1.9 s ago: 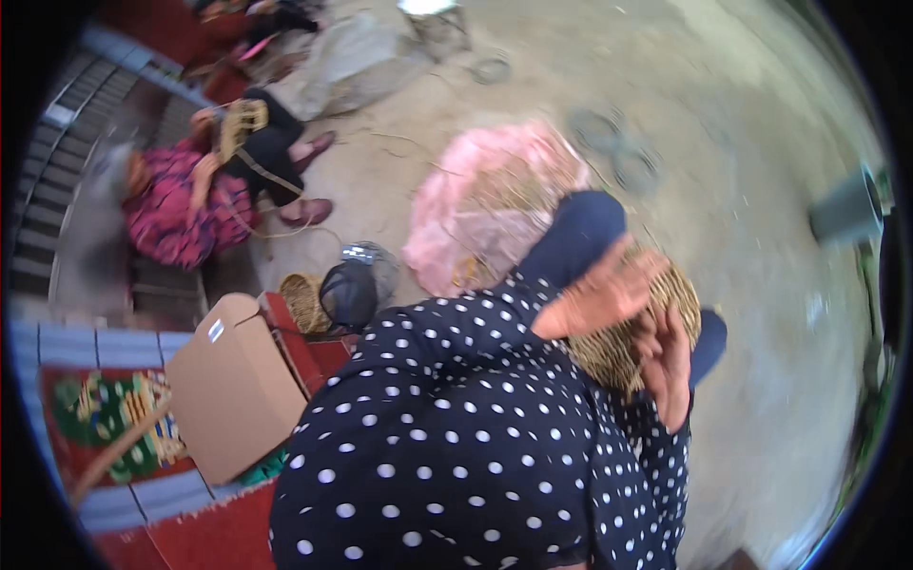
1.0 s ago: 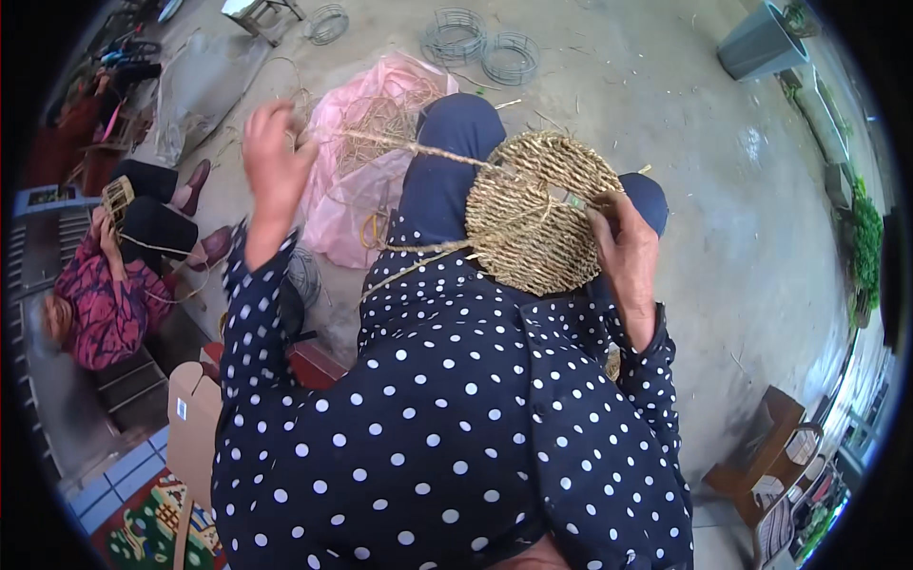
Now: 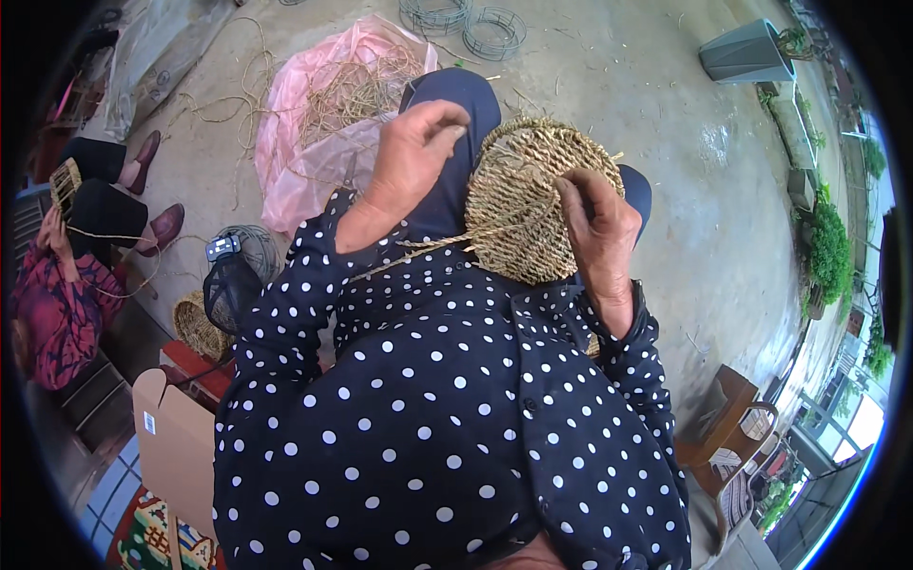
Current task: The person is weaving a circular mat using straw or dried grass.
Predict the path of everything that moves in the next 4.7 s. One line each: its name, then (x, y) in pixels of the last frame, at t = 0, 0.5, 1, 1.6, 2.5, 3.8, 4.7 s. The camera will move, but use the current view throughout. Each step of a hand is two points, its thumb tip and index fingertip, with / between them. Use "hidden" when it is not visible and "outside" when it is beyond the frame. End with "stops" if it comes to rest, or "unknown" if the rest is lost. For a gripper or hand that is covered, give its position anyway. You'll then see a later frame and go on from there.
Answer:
twisted straw rope: (485, 232) (485, 229) (473, 237) (413, 139) (421, 140) (454, 140) (454, 134)
left hand: (462, 135)/(468, 125) (487, 144)/(497, 138) (441, 131)/(460, 113) (207, 143)/(207, 139) (235, 141)/(242, 120) (406, 137)/(433, 119) (518, 194)/(541, 174)
right hand: (559, 186)/(568, 182) (547, 185)/(557, 183) (536, 181)/(537, 175) (628, 207)/(624, 196) (577, 220)/(586, 194) (568, 216)/(578, 196) (556, 221)/(562, 190)

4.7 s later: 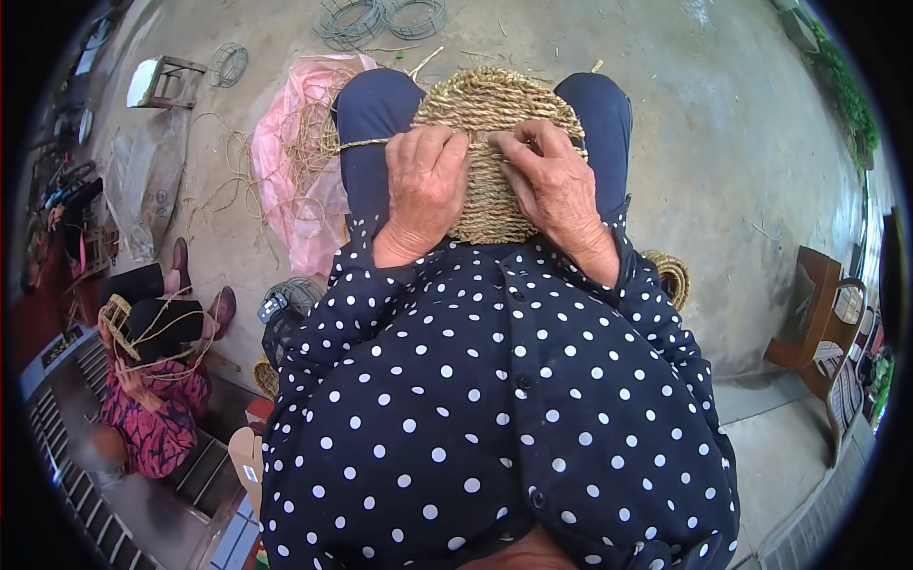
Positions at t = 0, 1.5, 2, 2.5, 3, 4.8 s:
twisted straw rope: (368, 142) (432, 148) (649, 161) (583, 216) (601, 170) (394, 140)
left hand: (463, 161)/(467, 133) (403, 161)/(402, 135) (416, 140)/(413, 122) (426, 142)/(423, 124) (426, 141)/(423, 120) (296, 154)/(297, 145)
right hand: (512, 169)/(498, 137) (457, 152)/(453, 154) (789, 184)/(778, 191) (725, 193)/(716, 180) (449, 158)/(448, 136) (511, 165)/(515, 139)

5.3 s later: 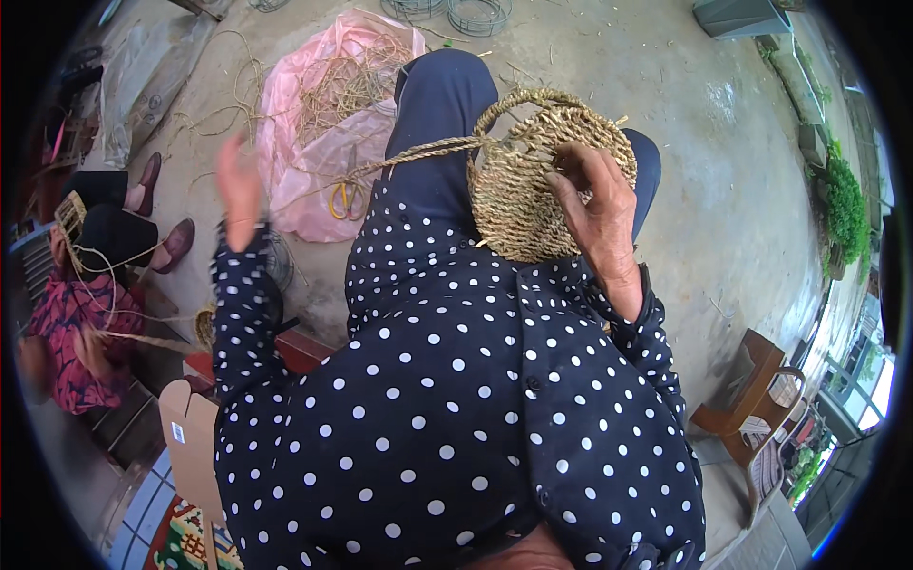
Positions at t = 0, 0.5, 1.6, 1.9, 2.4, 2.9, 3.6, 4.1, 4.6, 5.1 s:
round woven straw mat: (546, 177) (544, 177) (567, 179) (550, 178) (535, 177) stops
twisted straw rope: (414, 154) (439, 115) (494, 126) (512, 56) (501, 64) (628, 254) (649, 177) (644, 178) (640, 183) (643, 188)
left hand: (252, 163)/(241, 142) (401, 117)/(410, 100) (450, 131)/(502, 90) (514, 174)/(485, 125) (508, 158)/(490, 132) (491, 147)/(487, 140) (484, 146)/(483, 124) (482, 149)/(480, 124) (482, 147)/(480, 117) (484, 145)/(492, 116)
right hand: (551, 178)/(560, 151) (553, 171)/(557, 149) (484, 143)/(479, 139) (567, 100)/(531, 110) (573, 122)/(546, 130) (750, 342)/(749, 342) (531, 162)/(527, 142) (513, 179)/(504, 151) (500, 169)/(502, 153) (506, 167)/(508, 153)

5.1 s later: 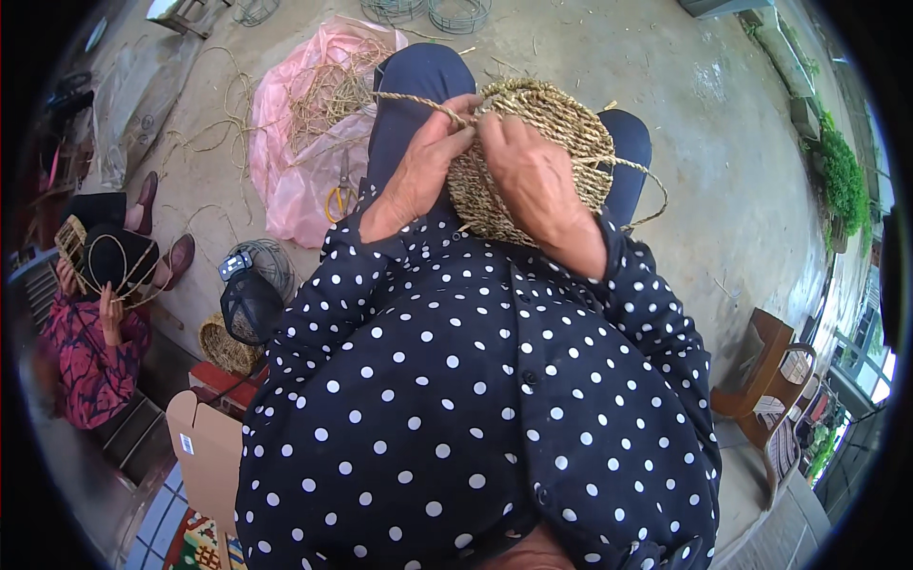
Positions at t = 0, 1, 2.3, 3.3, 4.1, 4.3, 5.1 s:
twisted straw rope: (633, 165) (485, 187) (455, 164) (480, 142) (613, 210) (588, 216) (596, 186)
left hand: (472, 131)/(480, 105) (487, 144)/(494, 127) (462, 93)/(485, 104) (447, 165)/(462, 108) (450, 129)/(455, 122) (461, 130)/(461, 118) (461, 132)/(466, 126)
right hand: (494, 151)/(495, 138) (525, 165)/(518, 146) (525, 155)/(534, 148) (554, 184)/(574, 163) (681, 230)/(679, 231) (672, 227)/(679, 215) (628, 206)/(629, 204)

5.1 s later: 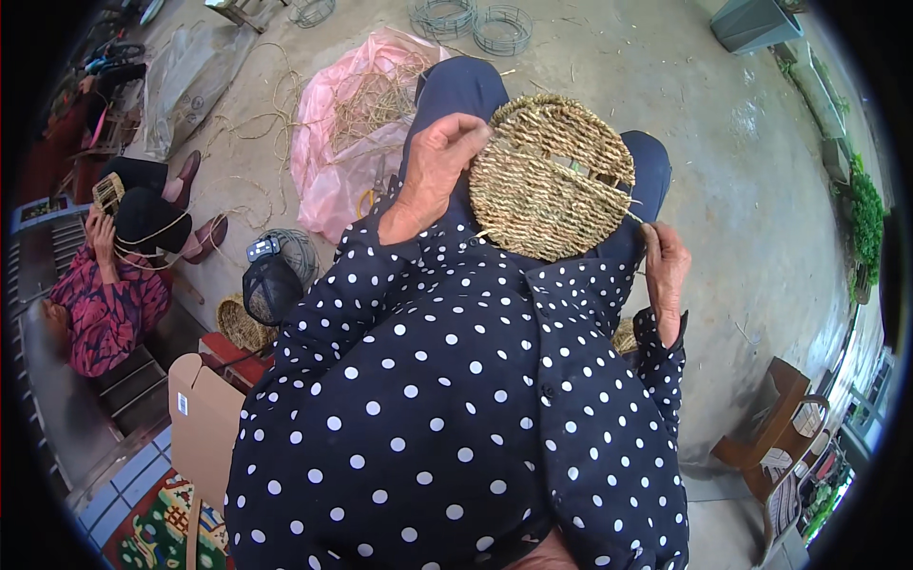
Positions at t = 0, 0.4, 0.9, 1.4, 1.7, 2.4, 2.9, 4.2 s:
twisted straw rope: (613, 202) (613, 193) (626, 197) (644, 180) (622, 206) (629, 257) (673, 187) (645, 269)
left hand: (485, 138)/(490, 134) (489, 149)/(488, 135) (506, 141)/(502, 128) (508, 133)/(513, 110) (489, 132)/(490, 104) (545, 197)/(564, 179) (532, 201)/(550, 184) (542, 188)/(557, 152)
right hand: (647, 228)/(648, 227) (634, 222)/(616, 216) (660, 229)/(646, 229) (706, 205)/(697, 193) (678, 217)/(676, 211) (707, 242)/(707, 226) (570, 173)/(563, 152) (567, 232)/(580, 223)

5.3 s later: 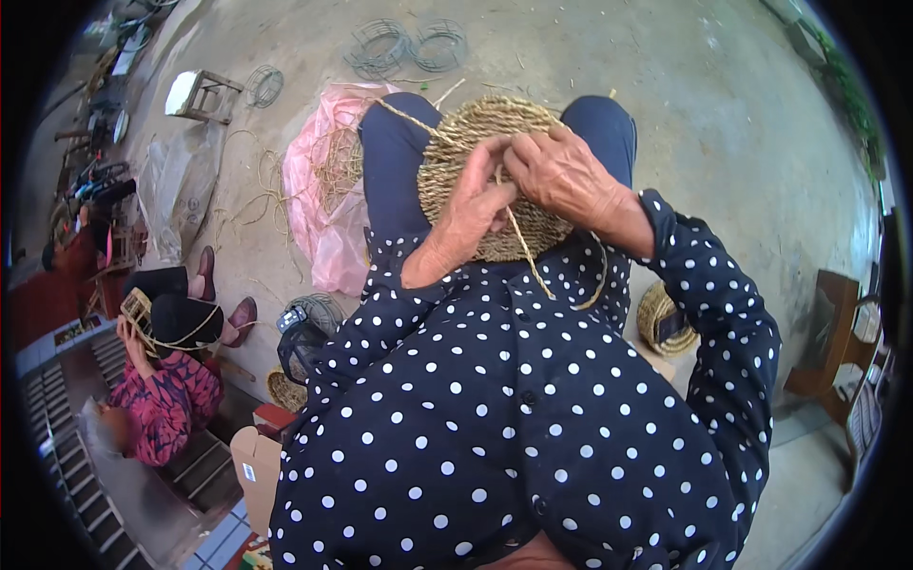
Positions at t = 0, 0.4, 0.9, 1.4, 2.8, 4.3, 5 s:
round woven straw mat: (496, 177) (506, 181) (508, 180) (509, 180) (508, 179) (504, 166) (512, 166)
twisted straw rope: (539, 278) (530, 289) (660, 206) (577, 181) (537, 164) (402, 214) (560, 187)
left hand: (515, 189)/(512, 145) (490, 191)/(491, 152) (487, 192)/(505, 165) (481, 195)/(502, 162) (550, 206)/(553, 159) (577, 192)/(562, 181) (572, 199)/(557, 167)
right hand: (526, 176)/(526, 164) (561, 177)/(558, 169) (748, 259)/(751, 255) (600, 192)/(604, 203) (569, 171)/(571, 163) (582, 191)/(586, 186) (577, 183)/(582, 177)

